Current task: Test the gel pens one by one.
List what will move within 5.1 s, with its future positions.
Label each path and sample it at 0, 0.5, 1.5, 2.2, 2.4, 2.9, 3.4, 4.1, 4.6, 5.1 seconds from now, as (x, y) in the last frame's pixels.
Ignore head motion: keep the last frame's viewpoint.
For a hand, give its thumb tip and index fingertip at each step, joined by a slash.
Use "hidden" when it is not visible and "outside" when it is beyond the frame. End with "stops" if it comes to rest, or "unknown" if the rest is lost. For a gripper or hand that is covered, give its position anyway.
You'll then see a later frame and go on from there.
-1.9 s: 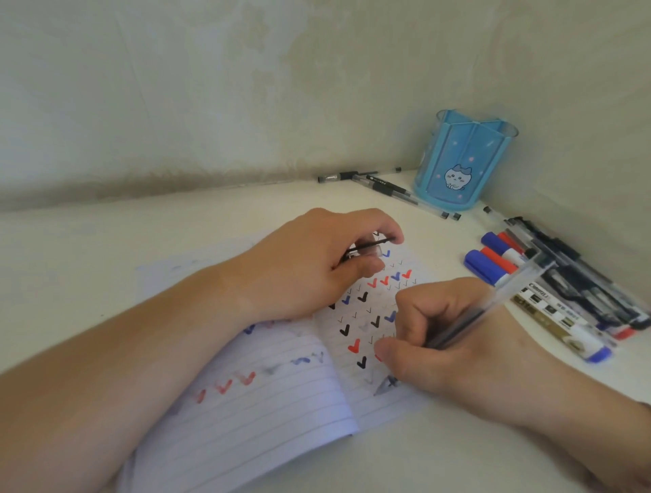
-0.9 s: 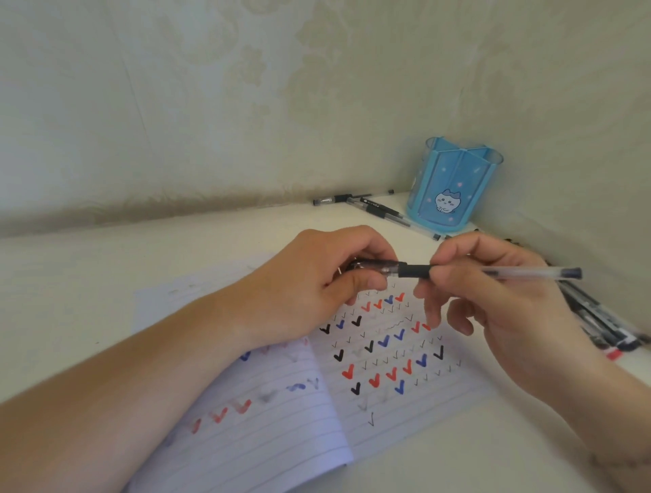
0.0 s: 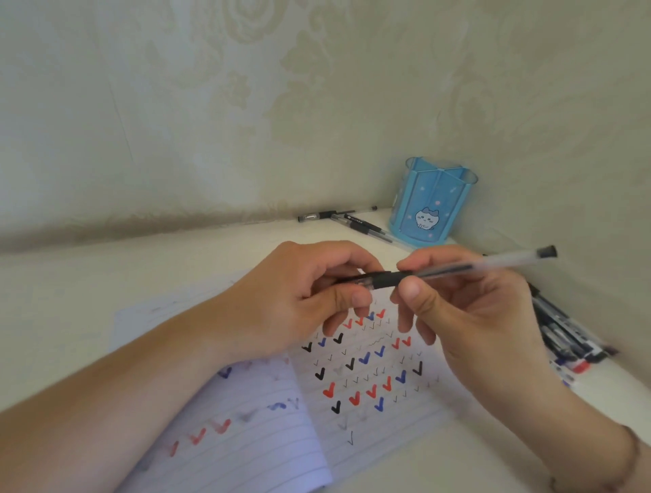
clear gel pen with black grip: (448, 269) (523, 252) hidden hidden hidden hidden hidden hidden hidden hidden
clear gel pen with black grip: (374, 233) (374, 233) (383, 239) (439, 311) (447, 327) (467, 323) (442, 356) (438, 353) (470, 301) (429, 287)
gel pen cap with black clip: hidden hidden hidden hidden hidden (340, 297) (339, 275) (343, 280) (341, 271) (350, 285)
left hand: (374, 297)/(383, 284) (352, 278)/(357, 267) (348, 276)/(324, 298) (382, 302)/(382, 318) (385, 317)/(393, 340) (361, 271)/(363, 298) (355, 286)/(353, 262) (357, 284)/(362, 276) (360, 279)/(363, 256) (375, 291)/(381, 261)
right hand: (394, 282)/(397, 271) (506, 266)/(525, 262) (397, 250)/(415, 252) (371, 289)/(383, 296) (378, 295)/(397, 323) (399, 310)/(393, 319) (363, 369)/(420, 385) (368, 374)/(421, 383) (430, 306)/(425, 293) (404, 295)/(392, 277)

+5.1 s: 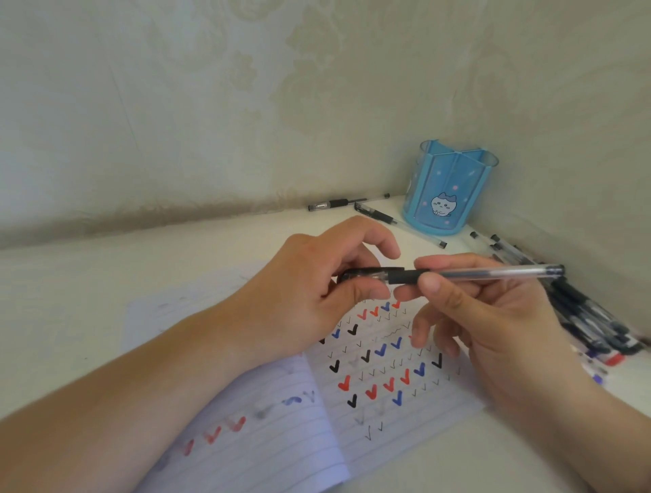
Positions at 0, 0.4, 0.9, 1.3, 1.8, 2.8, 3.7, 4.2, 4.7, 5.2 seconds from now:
clear gel pen with black grip: (453, 274) (452, 283) (526, 228) (552, 247) (541, 268) hidden hidden hidden hidden hidden
clear gel pen with black grip: (400, 225) (400, 225) (400, 225) (400, 225) (400, 225) (407, 252) (476, 294) (477, 330) (470, 335) (476, 320)
gel pen cap with black clip: (366, 273) (363, 278) (548, 128) (503, 222) hidden hidden hidden hidden hidden hidden
gel pen cap with black clip: hidden hidden hidden hidden hidden hidden (331, 245) (350, 280) (358, 289) (362, 296)
left hand: (393, 280)/(399, 247) (390, 283)/(402, 252) (389, 260)/(386, 233) (371, 272)/(383, 263) (374, 282)/(382, 278) (369, 255)/(369, 261) (328, 251)/(367, 245) (364, 297)/(389, 256) (371, 315)/(368, 281) (374, 300)/(371, 286)
right hand: (425, 284)/(412, 264) (420, 293)/(411, 276) (570, 203)/(528, 192) (535, 247)/(542, 244) (516, 262)/(525, 258) (407, 233)/(420, 239) (455, 307)/(409, 288) (377, 369)/(446, 370) (381, 369)/(439, 380) (376, 355)/(444, 363)

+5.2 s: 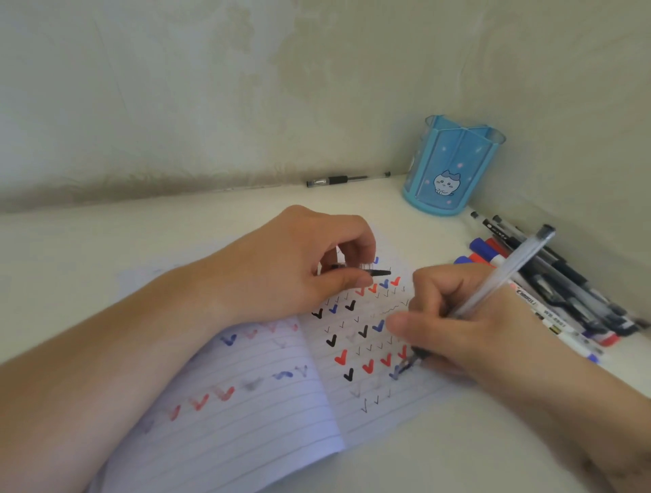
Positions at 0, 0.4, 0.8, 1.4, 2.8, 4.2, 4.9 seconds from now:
clear gel pen with black grip: (478, 297) (499, 252) (493, 247) (469, 245) hidden hidden hidden
clear gel pen with black grip: (348, 179) (348, 179) (348, 179) (348, 179) (348, 179) (548, 235) (506, 323)
gel pen cap with black clip: (361, 271) (367, 248) (367, 248) (368, 255) hidden hidden hidden
gel pen cap with black clip: hidden hidden hidden hidden hidden (333, 261) (373, 269)
left hand: (374, 275)/(371, 261) (367, 254)/(373, 241) (375, 254)/(378, 243) (374, 259)/(412, 215) (357, 230)/(364, 227) (383, 259)/(392, 266) (375, 265)/(392, 263)
right hand: (376, 328)/(444, 337) (453, 268)/(435, 249) (441, 248)/(449, 244) (430, 254)/(418, 251) (385, 189)/(377, 169) (482, 214)/(443, 216) (408, 347)/(447, 364)

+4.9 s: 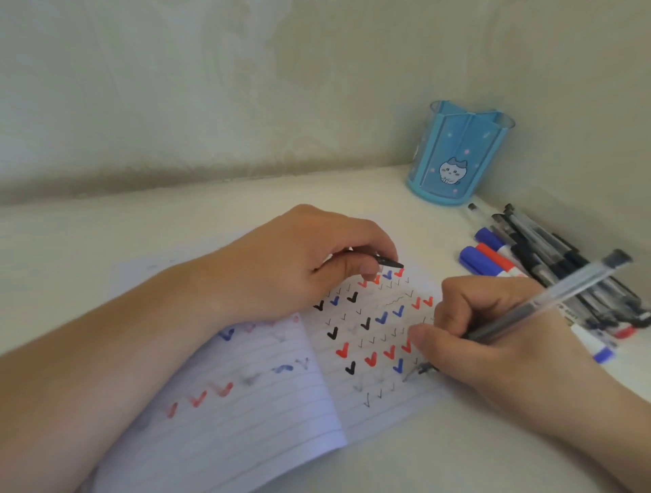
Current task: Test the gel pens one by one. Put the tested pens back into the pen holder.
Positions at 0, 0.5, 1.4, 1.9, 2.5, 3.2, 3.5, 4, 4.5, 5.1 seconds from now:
clear gel pen with black grip: (519, 313) (519, 310) (522, 270) (547, 222) (577, 243) hidden hidden hidden hidden hidden
gel pen cap with black clip: (376, 259) (377, 260) (401, 253) (416, 255) hidden hidden hidden hidden hidden hidden
blue and white notebook: (303, 348) (303, 348) (303, 348) (303, 348) (304, 323) (399, 324) (393, 328) (248, 224) (244, 192) (215, 191)
blue pen holder: (460, 155) (460, 155) (460, 155) (460, 155) (460, 155) (460, 155) (460, 155) (460, 153) (447, 136) (352, 281)
left hand: (378, 254)/(397, 252) (380, 258)/(399, 249) (404, 250)/(423, 218) (420, 264)/(437, 199) (353, 270)/(347, 222) (235, 50)/(294, 128) (373, 332)/(421, 290) (281, 282)/(263, 210) (267, 230)/(253, 192) (347, 90)/(388, 174)
right hand: (414, 339)/(454, 357) (414, 332)/(464, 348) (465, 282)/(448, 262) (500, 222)/(462, 223) (559, 232)/(575, 236) (598, 271)/(515, 179) (436, 411)/(405, 318) (465, 169)/(487, 120) (467, 150)/(480, 128) (524, 281)/(528, 211)

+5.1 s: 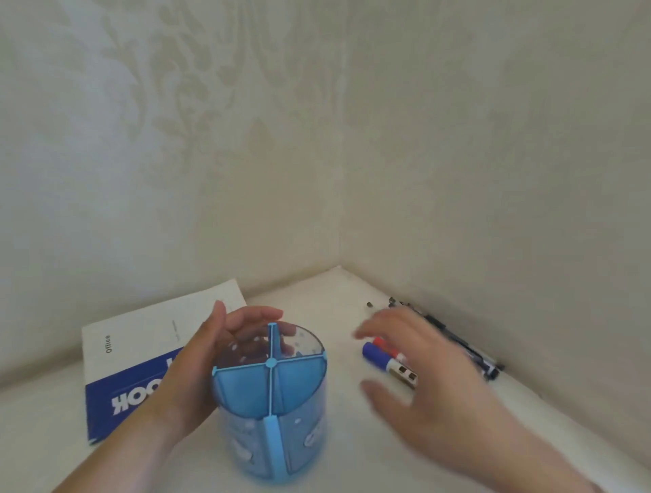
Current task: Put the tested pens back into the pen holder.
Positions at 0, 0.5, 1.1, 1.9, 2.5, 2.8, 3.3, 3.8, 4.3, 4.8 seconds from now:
blue pen holder: (273, 401) (279, 401) (278, 405) (275, 403) (281, 402) (281, 403) (287, 402) (283, 402) stops
blue marker with gold label: (399, 370) (376, 359) (273, 367) (218, 339) stops
blue marker with white barrel: (392, 336) (392, 336) (392, 336) (382, 332) (379, 332) (373, 289) (326, 286) (257, 328) stops
red marker with gold label: (395, 353) (395, 353) (395, 353) (395, 353) (395, 353) (395, 353) (395, 353) (395, 443) (400, 266) (323, 318)
left hand: (230, 292)/(281, 318) (231, 323)/(268, 323) (240, 350)/(275, 324) (202, 344)/(254, 337) (227, 343)/(260, 338) (229, 341)/(259, 336) (236, 333)/(264, 328) (230, 335)/(234, 297) (243, 342)/(258, 307) (241, 346)/(259, 307)
right hand: (363, 385)/(351, 341) (372, 369)/(385, 356) (298, 356)/(302, 323) (366, 334)/(374, 315) (367, 292)/(370, 306) (410, 263)/(391, 264) (362, 267)/(381, 245) (333, 416)/(337, 386) (412, 255)/(457, 227) (328, 309)/(331, 276)

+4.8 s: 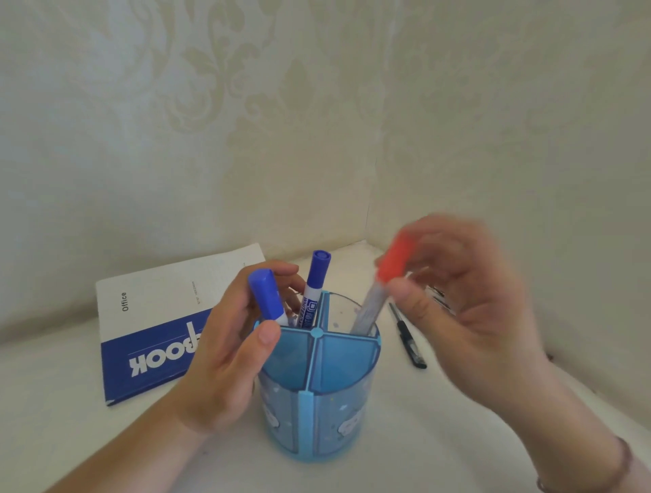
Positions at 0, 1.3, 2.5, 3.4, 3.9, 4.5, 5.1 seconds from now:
red marker with gold label: (381, 287) (318, 289) stops
red marker with blue ring: hidden (439, 274) (367, 295) stops
slim white marker with red cap: hidden hidden hidden hidden (479, 316) (482, 328) (428, 225)
black whiteboard marker: hidden hidden hidden (471, 318) (468, 334) stops
left hand: (279, 313)/(298, 272) (263, 300)/(297, 268) (268, 301)/(297, 265) (253, 300)/(285, 267) (253, 299)/(285, 267) (259, 301)/(287, 268) (280, 310)/(305, 264)
right hand: (391, 276)/(400, 237) (447, 243)/(468, 208) (423, 264)/(419, 240) (479, 318)/(466, 315) (505, 313)/(480, 302) (489, 327)/(501, 326) (414, 251)/(497, 157)

